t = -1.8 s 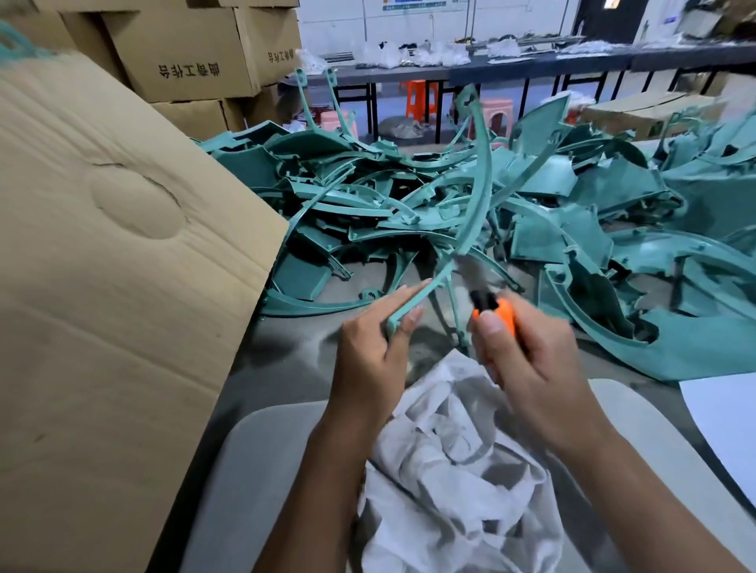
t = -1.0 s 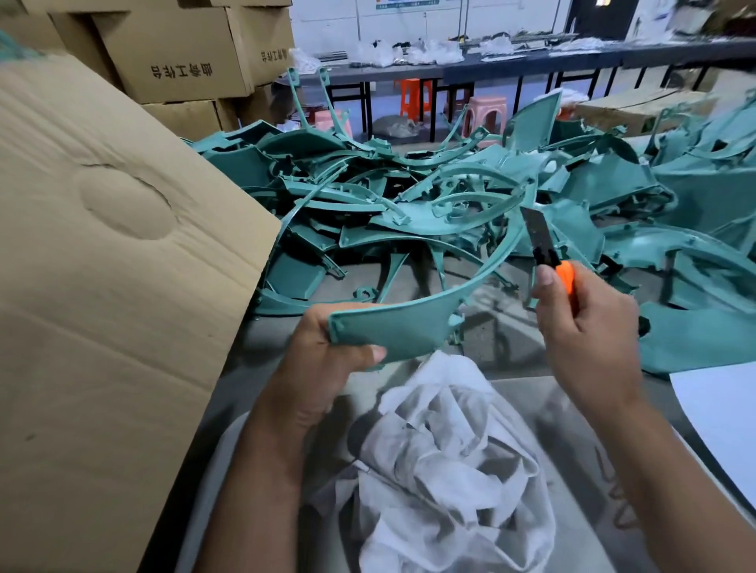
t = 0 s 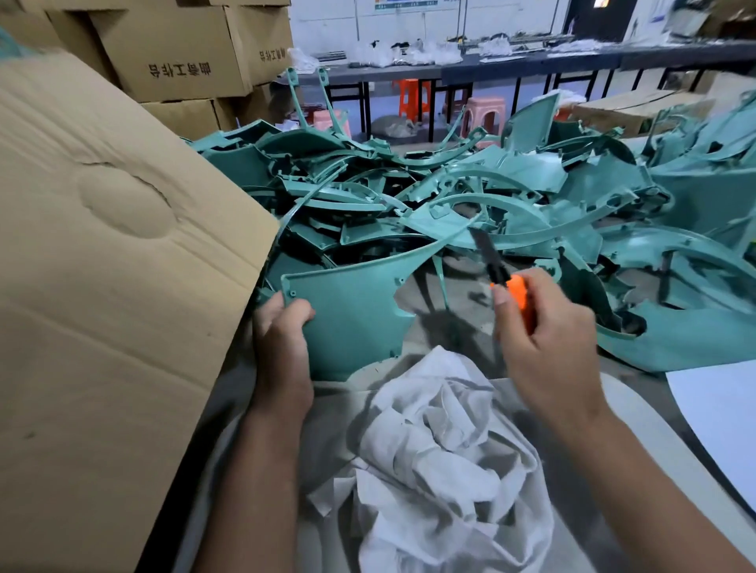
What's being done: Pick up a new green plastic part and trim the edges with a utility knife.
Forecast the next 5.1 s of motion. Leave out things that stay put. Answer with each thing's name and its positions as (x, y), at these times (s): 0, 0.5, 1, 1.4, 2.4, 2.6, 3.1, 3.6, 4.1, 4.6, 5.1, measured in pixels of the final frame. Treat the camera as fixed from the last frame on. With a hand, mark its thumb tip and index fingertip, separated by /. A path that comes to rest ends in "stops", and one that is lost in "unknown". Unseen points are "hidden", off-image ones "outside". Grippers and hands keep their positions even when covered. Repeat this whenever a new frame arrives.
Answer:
green curved plastic part: (354, 310) (373, 313) (348, 324) (338, 353) (363, 288) (377, 292) (367, 287) (357, 286) (363, 279) (359, 274) (355, 273)
orange utility knife: (515, 293) (439, 324) (480, 307) (553, 283) (500, 294) (472, 305) (448, 327) (445, 330) (437, 349) (444, 344) (472, 323)
left hand: (313, 314)/(318, 305) (343, 317)/(340, 329) (297, 322)/(308, 323) (272, 305)/(263, 312) (323, 299)/(342, 297) (338, 300)/(358, 300) (338, 306)/(370, 304) (321, 301)/(345, 292) (328, 296)/(343, 290) (326, 292)/(336, 284) (325, 288)/(322, 272)
right hand: (497, 289)/(495, 310) (426, 324)/(436, 345) (468, 307)/(474, 334) (541, 279)/(539, 313) (487, 292)/(487, 312) (463, 305)/(471, 328) (441, 328)/(444, 334) (438, 332)/(434, 330) (428, 349)/(425, 354) (436, 344)/(433, 347) (464, 323)/(468, 335)

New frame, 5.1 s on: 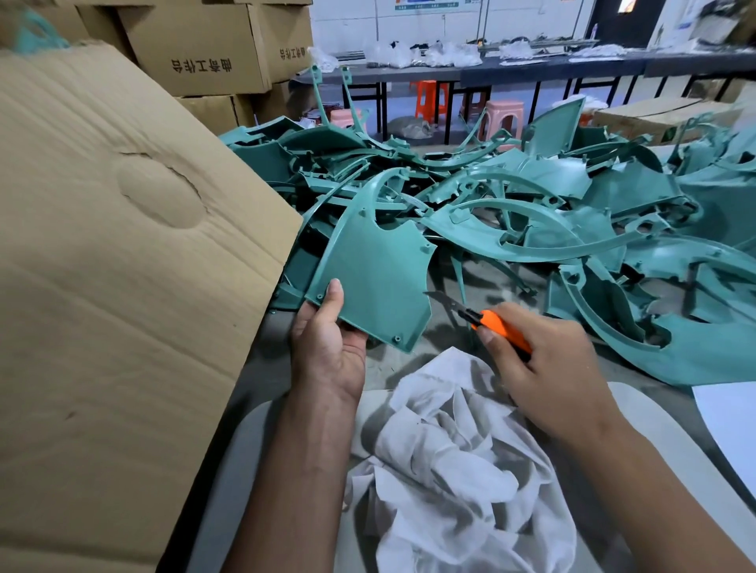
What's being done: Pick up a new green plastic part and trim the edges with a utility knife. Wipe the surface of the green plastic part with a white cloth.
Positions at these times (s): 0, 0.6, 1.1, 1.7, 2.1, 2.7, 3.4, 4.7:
green curved plastic part: (376, 272) (428, 255) (406, 240) (380, 239) (364, 249) (444, 255) (445, 258) (433, 301)
orange utility knife: (496, 326) (539, 302) (502, 325) (536, 336) (618, 400) stops
white cloth: (463, 470) (463, 470) (463, 470) (463, 470) (447, 482) (490, 325) (484, 319) (583, 289)
left hand: (345, 285)/(342, 269) (433, 307)/(414, 273) (389, 265)/(399, 286) (349, 255)/(362, 245) (338, 266)/(345, 251) (448, 299)/(429, 278) (457, 300)/(439, 274) (428, 339)/(433, 306)
right hand: (485, 326)/(488, 339) (528, 295)/(515, 321) (482, 320)/(499, 347) (524, 333)/(535, 332) (445, 511)/(401, 426) (499, 305)/(490, 279) (473, 308)/(454, 296) (603, 273)/(586, 279)

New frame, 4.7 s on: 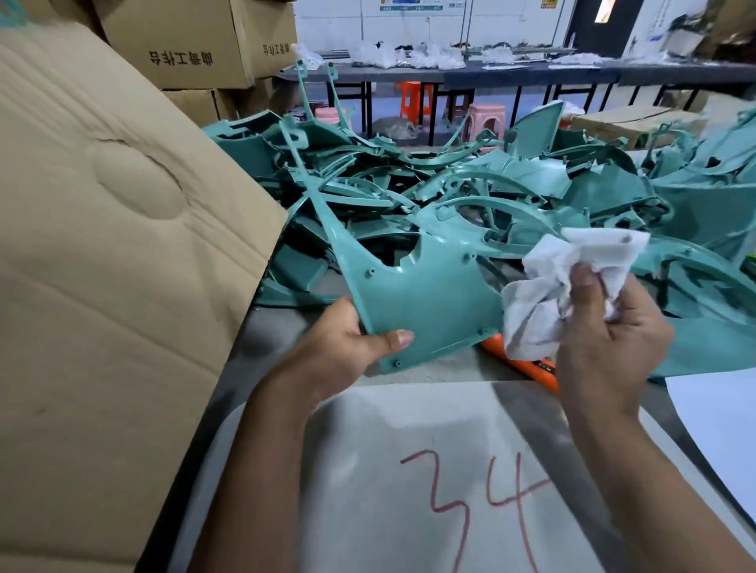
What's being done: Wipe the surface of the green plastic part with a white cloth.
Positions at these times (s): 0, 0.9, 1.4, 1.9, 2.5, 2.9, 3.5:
green curved plastic part: (419, 295) (407, 251) (399, 271) (370, 283) (396, 289) (367, 312) (417, 331)
white cloth: (565, 284) (478, 317) (469, 306) (439, 336) (455, 337) (447, 336) (474, 339)
left hand: (415, 333)/(420, 300) (420, 277)/(410, 247) (408, 284)/(397, 267) (367, 274)/(369, 274) (388, 270)/(371, 271) (346, 261)/(373, 299) (393, 276)/(372, 320)
right hand: (584, 268)/(568, 274) (480, 296)/(465, 319) (450, 316)/(450, 286) (431, 335)/(432, 327) (435, 342)/(436, 324) (459, 336)/(466, 339) (447, 323)/(441, 320)

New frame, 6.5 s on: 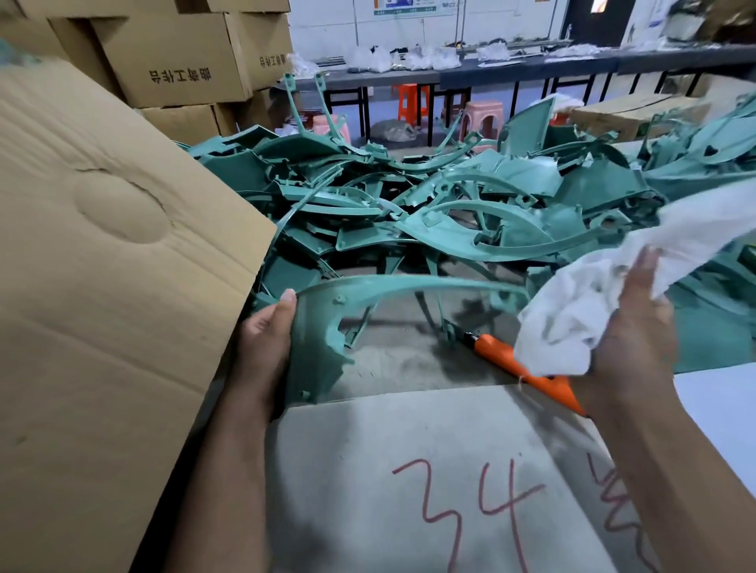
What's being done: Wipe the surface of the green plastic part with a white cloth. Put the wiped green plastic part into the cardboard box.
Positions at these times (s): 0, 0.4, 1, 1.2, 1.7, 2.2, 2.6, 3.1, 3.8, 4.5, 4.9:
green curved plastic part: (319, 331) (379, 338) (481, 333) (461, 348) (403, 298) (440, 292) (415, 293) (353, 270) (384, 264) (340, 277) (355, 284)
white cloth: (602, 289) (553, 263) (619, 253) (566, 261) (526, 287) (550, 275) (510, 294) (403, 380) (445, 345) (466, 360) (433, 449)
left hand: (289, 289)/(311, 314) (386, 347)/(409, 362) (430, 312)/(437, 321) (438, 325)/(444, 318) (364, 290)/(373, 287) (417, 307)/(414, 296) (379, 287)/(374, 280) (315, 275)/(310, 275) (367, 284)/(375, 280) (295, 284)/(316, 306) (309, 292)/(329, 286)
right hand: (644, 253)/(602, 292) (536, 267)/(503, 258) (571, 261)/(551, 265) (517, 276)/(500, 278) (484, 296)/(454, 295) (514, 283)/(486, 277) (472, 305)/(444, 300) (384, 373)/(374, 376) (435, 327)/(420, 339) (457, 310)/(454, 349) (409, 390)/(442, 383)

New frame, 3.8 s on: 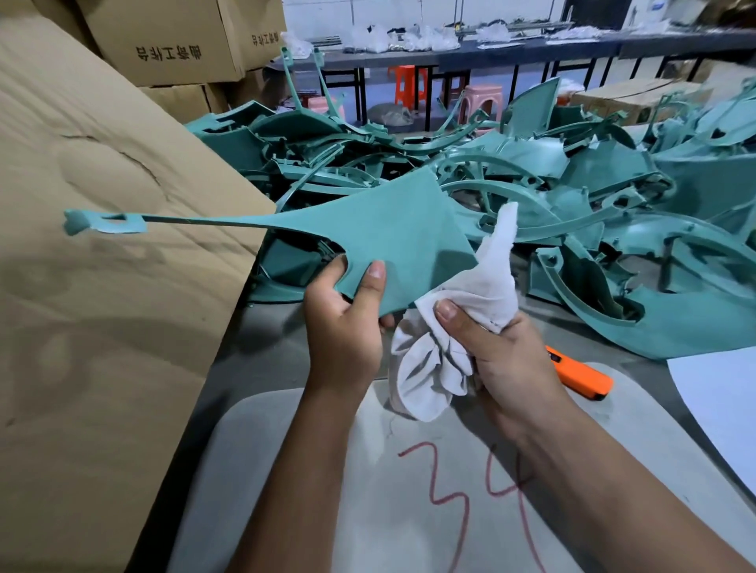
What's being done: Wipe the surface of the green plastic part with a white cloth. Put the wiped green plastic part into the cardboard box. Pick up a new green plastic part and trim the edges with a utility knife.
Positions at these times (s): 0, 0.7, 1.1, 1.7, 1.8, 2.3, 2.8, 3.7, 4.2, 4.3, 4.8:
green curved plastic part: (390, 242) (344, 256) (359, 264) (485, 188) (490, 159) outside hidden hidden hidden hidden hidden
white cloth: (455, 325) (477, 341) (444, 431) (461, 448) stops
green curved plastic part: hidden hidden hidden hidden hidden hidden hidden (504, 147) (457, 111) (417, 131) (544, 153)
left hand: (373, 264)/(381, 259) (298, 263)/(320, 286) (312, 271)/(333, 265) (423, 157)/(428, 189) (419, 114)/(407, 160) unknown
right hand: (444, 307)/(428, 320) (467, 289)/(461, 330) (417, 372)/(450, 364) (503, 250)/(512, 244) (508, 212)/(512, 207) outside outside (484, 199)/(473, 197) (568, 132)/(540, 120) (559, 168)/(533, 168) (677, 221)/(659, 212)

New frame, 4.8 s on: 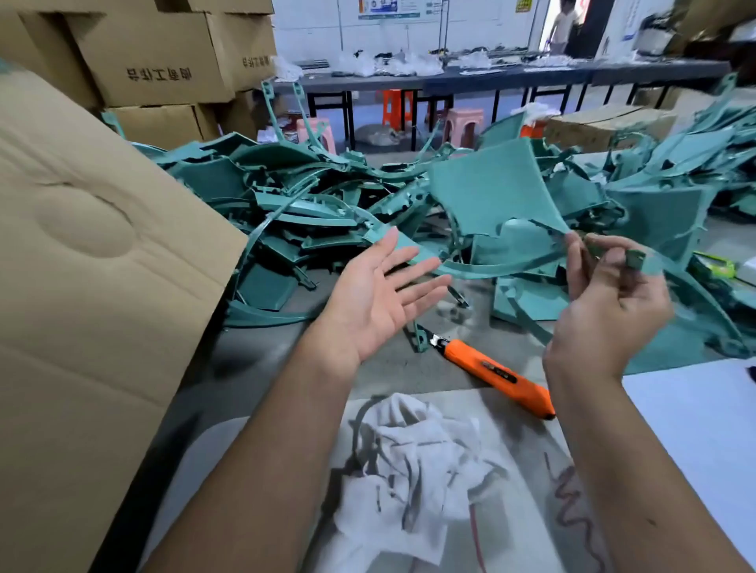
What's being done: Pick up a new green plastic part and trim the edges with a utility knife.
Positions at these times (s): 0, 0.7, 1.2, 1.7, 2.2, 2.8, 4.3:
orange utility knife: (496, 375) (466, 354) (481, 320) (458, 321) (457, 326) (491, 327) (424, 326)
green curved plastic part: (494, 191) (325, 278) (306, 285) (336, 297) (381, 292) (392, 279) (355, 295)
left hand: (399, 230)/(421, 253) (317, 305)/(312, 299) (292, 305)/(306, 287) (303, 317)/(301, 299) (325, 298)/(332, 306) (371, 303)/(355, 285) (333, 304)/(346, 291)
right hand: (608, 254)/(592, 246) (440, 362)/(462, 342) (469, 320)/(489, 313) (437, 321)/(455, 320) (421, 322)/(433, 284) (474, 282)/(479, 302) (420, 316)/(439, 333)

